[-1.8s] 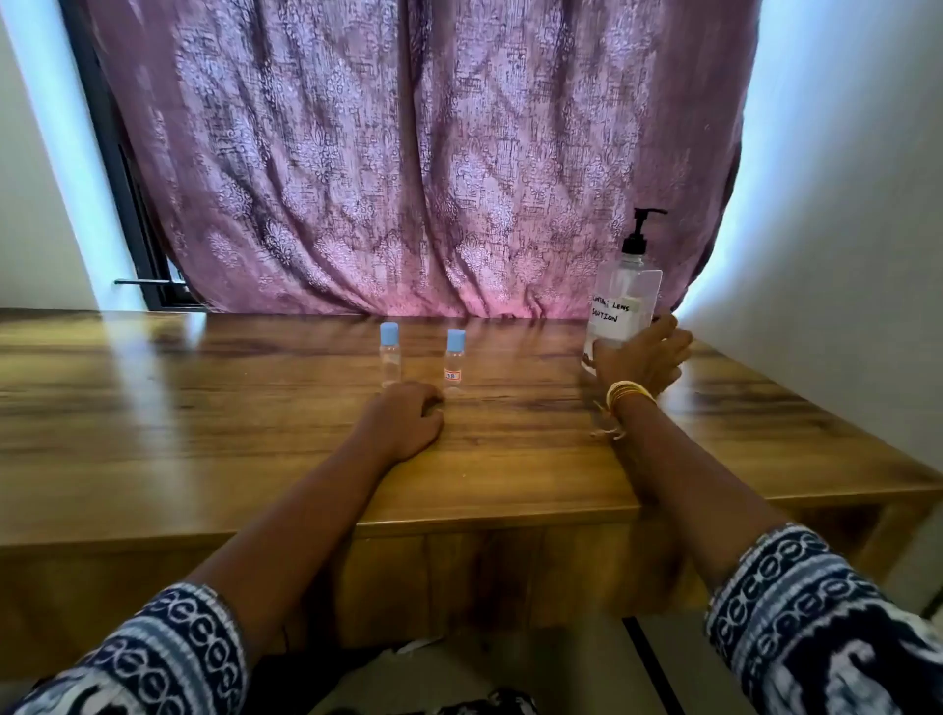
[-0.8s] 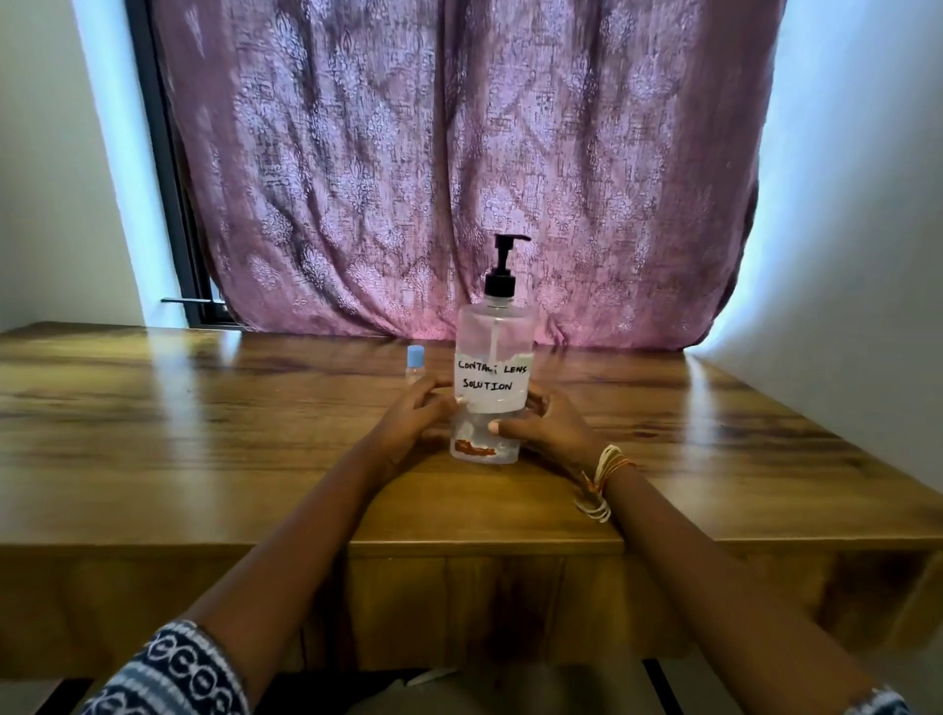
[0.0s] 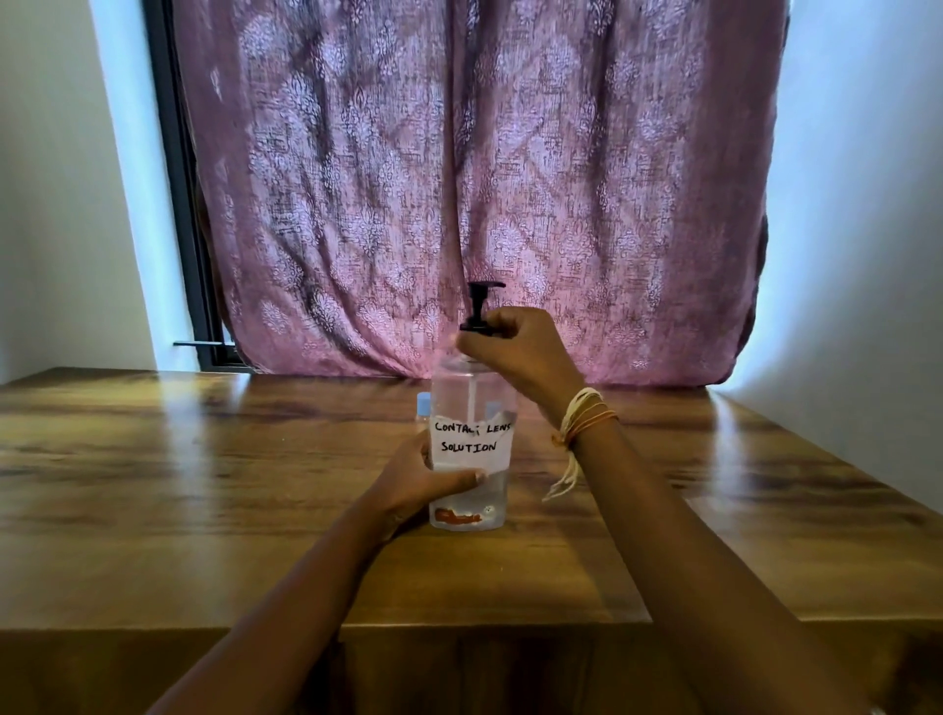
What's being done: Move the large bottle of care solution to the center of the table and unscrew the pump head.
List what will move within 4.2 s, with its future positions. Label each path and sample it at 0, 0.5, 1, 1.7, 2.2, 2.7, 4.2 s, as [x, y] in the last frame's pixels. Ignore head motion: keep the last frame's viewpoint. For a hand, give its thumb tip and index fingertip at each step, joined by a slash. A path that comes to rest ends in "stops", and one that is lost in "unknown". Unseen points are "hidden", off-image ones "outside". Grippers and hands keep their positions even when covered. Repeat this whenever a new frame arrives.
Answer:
black pump head with tube: [477, 321] [473, 323] [471, 329] [476, 322] [478, 317] [493, 283] [680, 382]
left hand: [484, 482]/[476, 444] [479, 490]/[482, 445] [481, 491]/[482, 449] [480, 491]/[483, 452] [483, 492]/[484, 447] [478, 458]/[479, 439] [469, 456]/[474, 444]
right hand: [457, 337]/[464, 340] [452, 332]/[447, 339] [465, 346]/[470, 318] [438, 340]/[467, 312] [450, 338]/[476, 309] [472, 300]/[477, 290] [662, 384]/[692, 376]

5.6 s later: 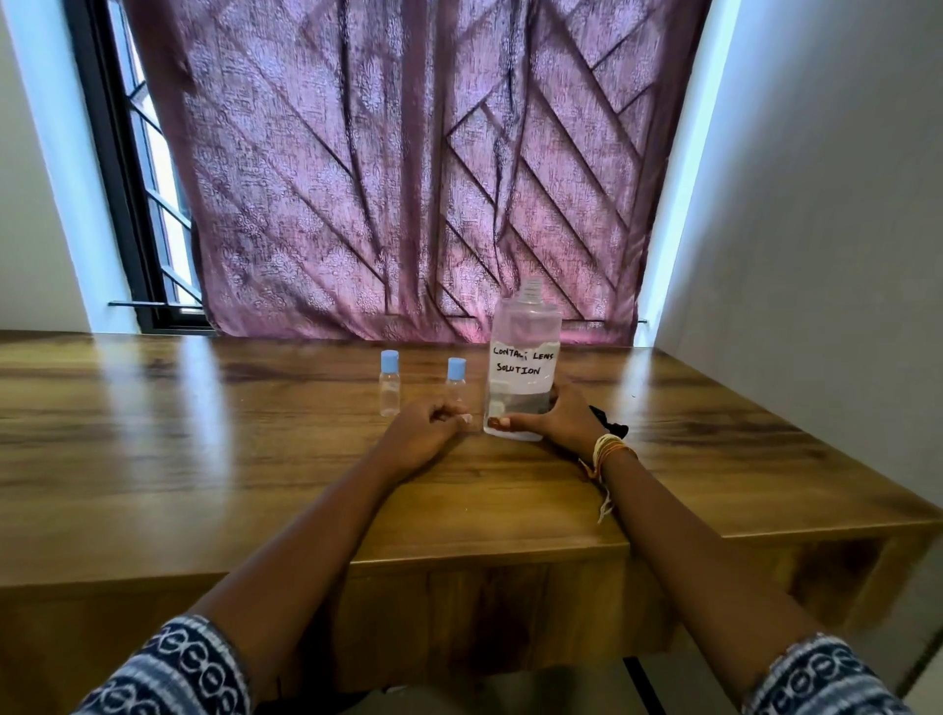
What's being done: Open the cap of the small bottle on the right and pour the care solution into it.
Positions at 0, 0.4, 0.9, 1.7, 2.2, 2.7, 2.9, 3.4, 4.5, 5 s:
small clear bottle with red print: [455, 397] [455, 397] [453, 400] [415, 413] [420, 415] [415, 417] stops
small light blue cap: [457, 369] [457, 369] [461, 373] [414, 378] [422, 384] [417, 384] [415, 386] [418, 370] [426, 396] [426, 396]
left hand: [466, 418]/[468, 412] [444, 421]/[441, 411] [464, 411]/[455, 400] [430, 426]/[429, 417] [427, 429]/[428, 420] [427, 434]/[421, 420] [427, 436]/[422, 422] [425, 437]/[415, 423] [425, 436]/[421, 421] [427, 417]/[424, 414]
right hand: [496, 427]/[524, 387] [514, 441]/[529, 417] [510, 443]/[519, 452] [405, 387]/[418, 383] [408, 400]/[409, 373] [411, 404]/[415, 357] [403, 407]/[408, 362] [414, 384]/[427, 360] [499, 351]/[511, 338] [499, 334]/[534, 312]

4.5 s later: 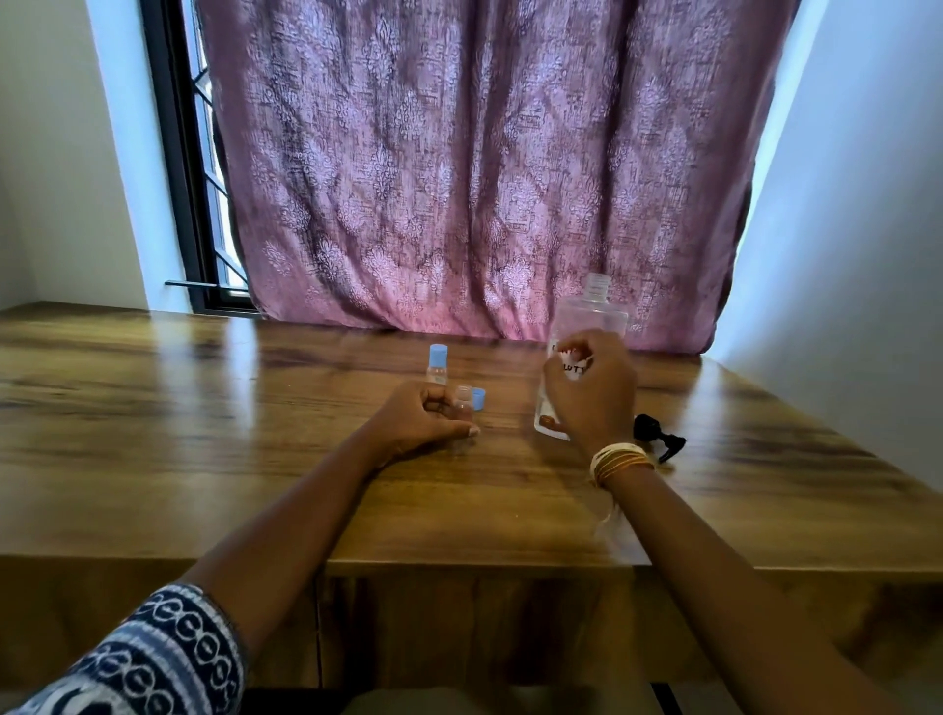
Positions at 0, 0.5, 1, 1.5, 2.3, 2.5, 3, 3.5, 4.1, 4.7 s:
large clear labeled solution bottle: [581, 364] [575, 366] [543, 360] [546, 375] [544, 366] [544, 365] [546, 362] stops
left hand: [474, 436]/[469, 419] [477, 416]/[473, 412] [472, 408]/[479, 389] [466, 405]/[465, 398] [471, 403]/[475, 395] stops
right hand: [558, 352]/[572, 340] [556, 334]/[592, 313] [503, 380]/[526, 326] [496, 389]/[510, 346] [500, 380]/[501, 345] [502, 379]/[500, 345] [508, 377]/[503, 342] stops

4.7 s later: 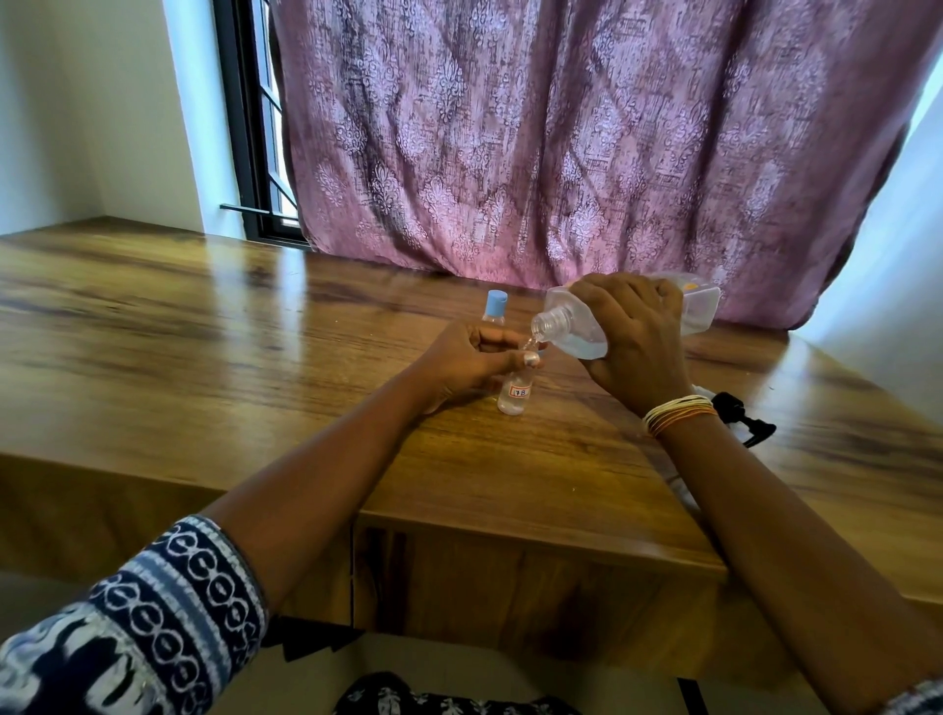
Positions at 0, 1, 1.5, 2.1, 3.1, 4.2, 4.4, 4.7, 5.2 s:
large clear labeled solution bottle: [625, 315] [624, 315] [621, 315] [621, 315] [606, 308] [614, 302] stops
small light blue cap: hidden hidden hidden hidden hidden hidden hidden [551, 322] [525, 338]
left hand: [531, 362]/[539, 350] [529, 362]/[535, 349] [530, 363]/[541, 345] [530, 361]/[540, 346] [526, 363]/[532, 350] [523, 369]/[532, 356] [522, 368]/[530, 358] [524, 369]/[534, 355] [526, 377]/[528, 366]
right hand: [574, 332]/[577, 290] [575, 331]/[576, 289] [571, 332]/[574, 291] [569, 335]/[573, 290] [591, 271]/[621, 243] [536, 371]/[530, 358] [534, 367]/[532, 358] [545, 332]/[543, 310] [523, 351]/[524, 320]

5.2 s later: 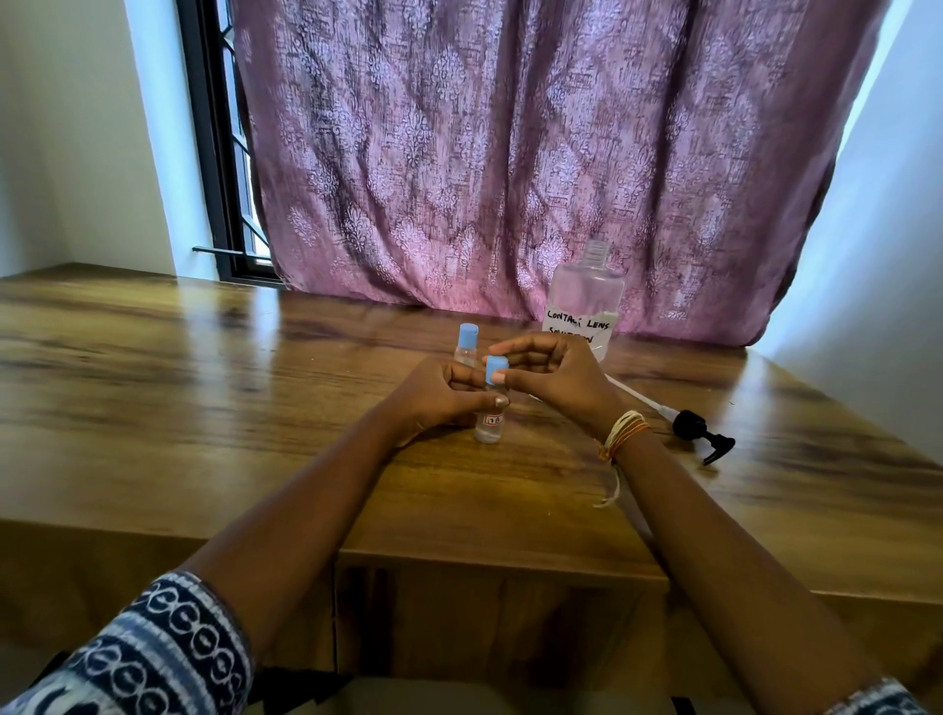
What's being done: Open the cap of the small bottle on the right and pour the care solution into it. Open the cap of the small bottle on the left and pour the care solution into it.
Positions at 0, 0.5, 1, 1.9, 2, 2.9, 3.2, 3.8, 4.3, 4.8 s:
small clear bottle with red print: [492, 414] [493, 414] [493, 414] [488, 411] [487, 408] [494, 380] [483, 351] [470, 344] stops
small clear bottle: [464, 358] [464, 358] [464, 358] [464, 358] [464, 358] [464, 358] [461, 363] [462, 377] [495, 396] [494, 404]
small light blue cap: [497, 370] [500, 371] [500, 373] [495, 371] [493, 367] [500, 344] [486, 325] [473, 316] stops
small light blue cap: [467, 336] [467, 336] [467, 336] [467, 336] [467, 336] [467, 336] [467, 336] [471, 347] [502, 361] [498, 368]
left hand: [500, 407]/[501, 395] [500, 408]/[499, 395] [501, 407]/[500, 393] [498, 407]/[493, 387] [494, 414]/[494, 394] [442, 371]/[449, 370] [468, 376]/[455, 345] [470, 386]/[466, 370] [498, 409]/[501, 400] [494, 411]/[506, 397]
right hand: [495, 382]/[494, 352] [496, 386]/[491, 350] [494, 389]/[486, 343] [494, 412]/[489, 363] [485, 431]/[487, 373] [484, 388]/[492, 388] [474, 356]/[479, 362] [499, 369]/[484, 365] [486, 374]/[497, 365] [498, 380]/[496, 354]

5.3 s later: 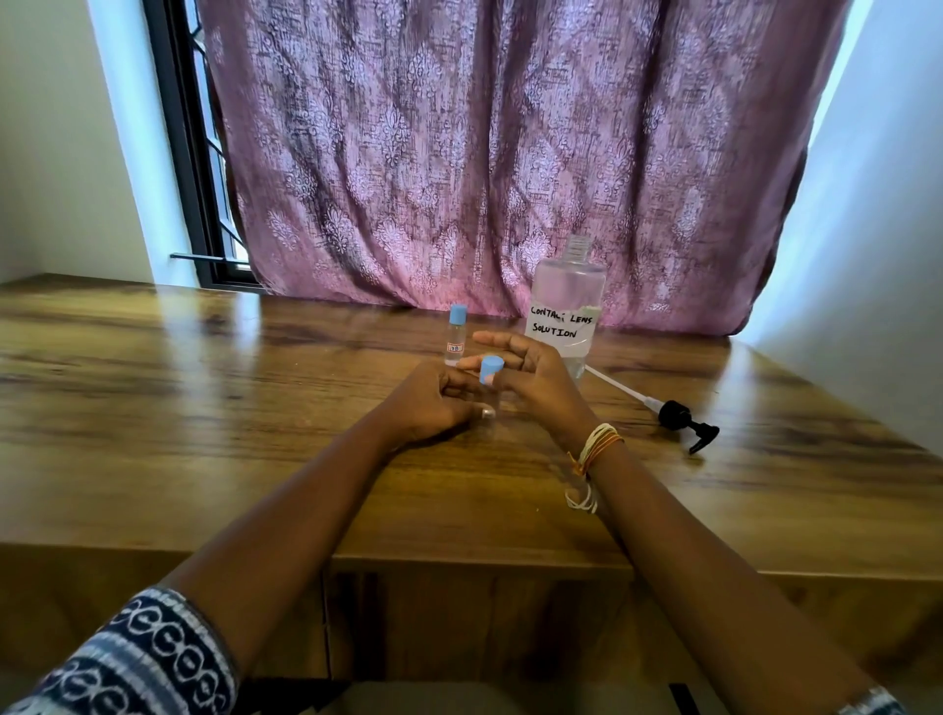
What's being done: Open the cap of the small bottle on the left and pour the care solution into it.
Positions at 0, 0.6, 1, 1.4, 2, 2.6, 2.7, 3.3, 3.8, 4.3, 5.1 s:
small light blue cap: [491, 367] [490, 362] [490, 362] [529, 377] [608, 421] stops
left hand: [490, 410]/[495, 400] [489, 409]/[494, 398] [489, 410]/[493, 399] [490, 412]/[497, 396] [493, 410]/[500, 395] [495, 391]/[503, 379] [497, 391]/[504, 374] [490, 385]/[494, 371] stops
right hand: [488, 380]/[481, 346] [485, 381]/[490, 345] [486, 376]/[489, 347] [531, 387]/[538, 373] [585, 391]/[618, 350] [535, 330]/[568, 296] [529, 334]/[564, 289] [537, 367]/[537, 302] [538, 367]/[530, 310] [535, 357]/[528, 314] [530, 348]/[527, 311]

